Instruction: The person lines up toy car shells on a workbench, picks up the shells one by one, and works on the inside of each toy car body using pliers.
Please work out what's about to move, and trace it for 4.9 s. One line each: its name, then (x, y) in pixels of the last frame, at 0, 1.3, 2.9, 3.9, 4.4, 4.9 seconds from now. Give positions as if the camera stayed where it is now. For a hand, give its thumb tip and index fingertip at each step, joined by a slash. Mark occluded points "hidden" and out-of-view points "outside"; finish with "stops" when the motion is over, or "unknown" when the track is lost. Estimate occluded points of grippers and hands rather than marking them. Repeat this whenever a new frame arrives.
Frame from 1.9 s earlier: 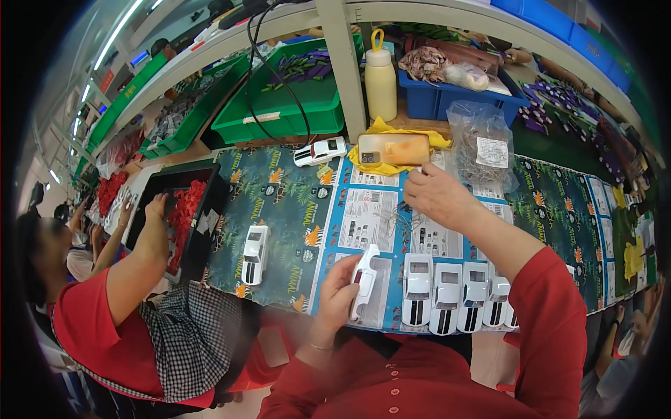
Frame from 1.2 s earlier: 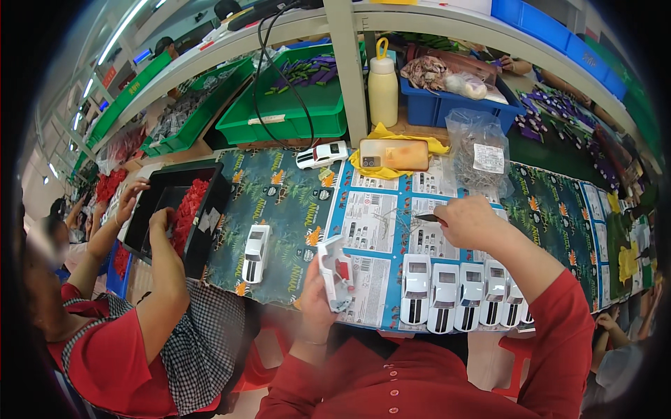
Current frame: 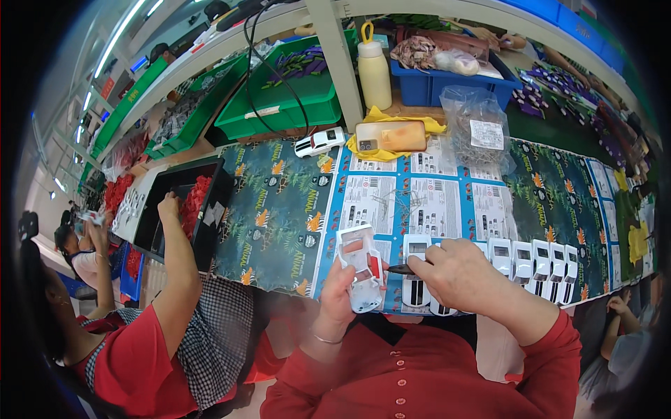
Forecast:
red-handled pliers: (409, 270) (408, 291) (394, 286) (389, 286) (389, 285) (458, 284)
white toy car shell: (361, 268) (339, 260) (343, 258) (348, 263) (342, 255) (262, 228)
left hand: (350, 268)/(364, 241) (313, 271)/(316, 231) (355, 280)/(327, 236) (359, 287)/(339, 243) (357, 282)/(341, 235) (289, 244)/(270, 220)
right hand: (430, 277)/(423, 266) (409, 306)/(411, 294) (409, 300)/(409, 292) (414, 294)/(417, 288) (412, 297)/(408, 287) (464, 301)/(467, 280)

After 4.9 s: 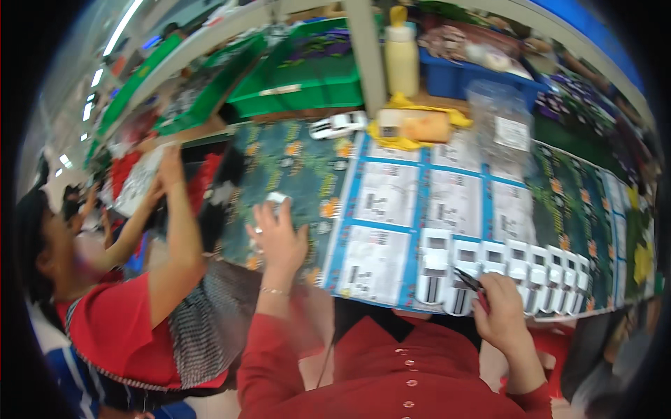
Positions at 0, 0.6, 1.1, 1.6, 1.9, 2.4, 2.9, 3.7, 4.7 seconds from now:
red-handled pliers: (474, 285) (512, 287) (465, 291) (458, 227) (449, 223) (464, 222) (449, 268) (445, 291) (421, 295)
white toy car shell: (433, 266) (436, 257) (371, 252) (345, 247) (329, 240) (379, 242) (388, 261) (364, 256) (357, 263)
white toy car shell: (462, 274) (467, 269) (404, 266) (397, 246) stops
white toy car shell: (492, 262) (490, 279) (430, 277) (404, 269) stops
white toy car shell: (516, 271) (516, 270) (460, 276) (439, 268) stops
left hand: (301, 228)/(283, 202) (469, 313)/(482, 281) (401, 297)/(410, 280) (354, 258)/(347, 232) (316, 238)/(327, 223) (388, 277)/(383, 222) (397, 289)/(391, 237) (348, 274)/(358, 229) (374, 284)/(348, 233)
right hand: (479, 303)/(484, 282) (506, 301)/(517, 281) (459, 309)/(468, 287) (471, 243)/(466, 225) (468, 232)/(460, 222) (481, 241)/(476, 228) (452, 282)/(448, 266) (445, 306)/(442, 290) (426, 305)/(423, 295)

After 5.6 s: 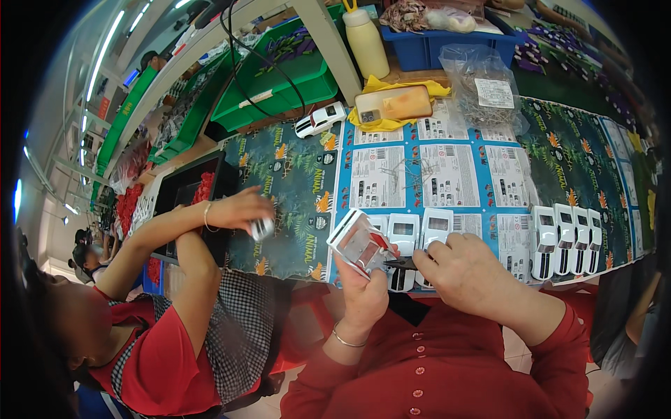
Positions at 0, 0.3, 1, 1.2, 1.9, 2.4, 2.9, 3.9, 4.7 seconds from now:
red-handled pliers: (408, 265) (407, 264) (420, 257) (443, 225) (406, 169) (434, 225) (439, 264) (422, 277) (417, 277)
white toy car shell: (361, 245) (366, 248) (348, 233) (288, 221) (270, 232) stops
white toy car shell: (376, 227) (376, 227) (376, 227) (376, 227) (354, 244) (340, 245) (361, 262) (344, 264) (341, 258)
left hand: (376, 273)/(352, 228) (378, 276)/(357, 232) (369, 260)/(334, 217) (301, 237)/(275, 214) (385, 257)/(372, 229) (378, 279)/(366, 221) (362, 291)/(368, 223) (336, 295)/(326, 233) (366, 284)/(333, 235)
right hand: (435, 272)/(432, 260) (436, 268)/(432, 260) (438, 265)/(432, 255) (455, 234)/(453, 225) (425, 178)/(421, 172) (438, 237)/(436, 228) (441, 282)/(438, 266) (428, 287)/(428, 276) (425, 286)/(424, 276)

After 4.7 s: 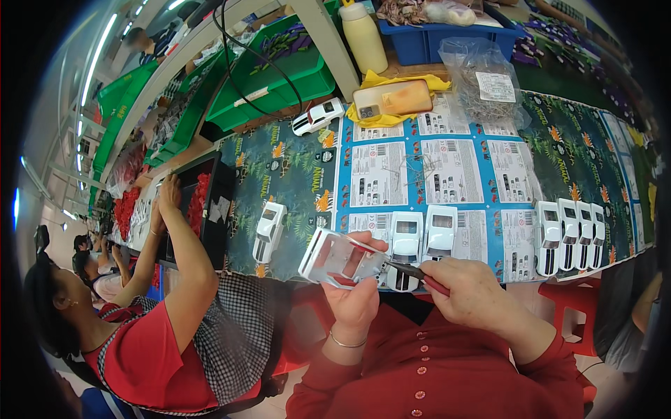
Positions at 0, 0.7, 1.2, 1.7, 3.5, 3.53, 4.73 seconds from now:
red-handled pliers: (421, 275) (414, 270) (408, 268) (409, 269) (444, 195) (446, 199) (445, 264)
white toy car shell: (344, 261) (360, 249) (364, 250) (359, 251) (292, 239) stops
white toy car shell: (405, 249) (405, 249) (405, 249) (405, 249) (387, 245) (381, 244) (365, 277)
left hand: (370, 285)/(334, 235) (379, 269)/(352, 228) (380, 274)/(354, 232) (381, 278)/(351, 232) (387, 257)/(379, 222) (377, 257)/(373, 219) (359, 300)/(368, 235)
right hand: (430, 285)/(428, 275) (437, 284)/(434, 271) (436, 280)/(430, 263) (438, 280)/(431, 261) (449, 208)/(448, 199) (450, 212)/(448, 202) (451, 277)/(445, 263)

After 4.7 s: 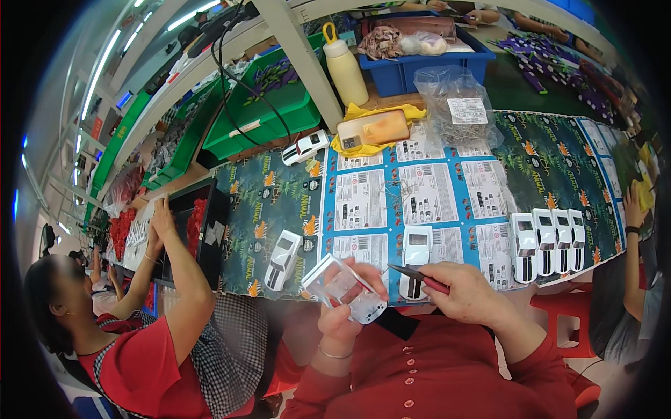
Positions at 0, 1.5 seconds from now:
red-handled pliers: (421, 278) (409, 290)
white toy car shell: (345, 289) (326, 274)
left hand: (341, 311)/(348, 253) (347, 296)/(313, 245)
right hand: (428, 289)/(422, 276) (419, 300)/(415, 289)

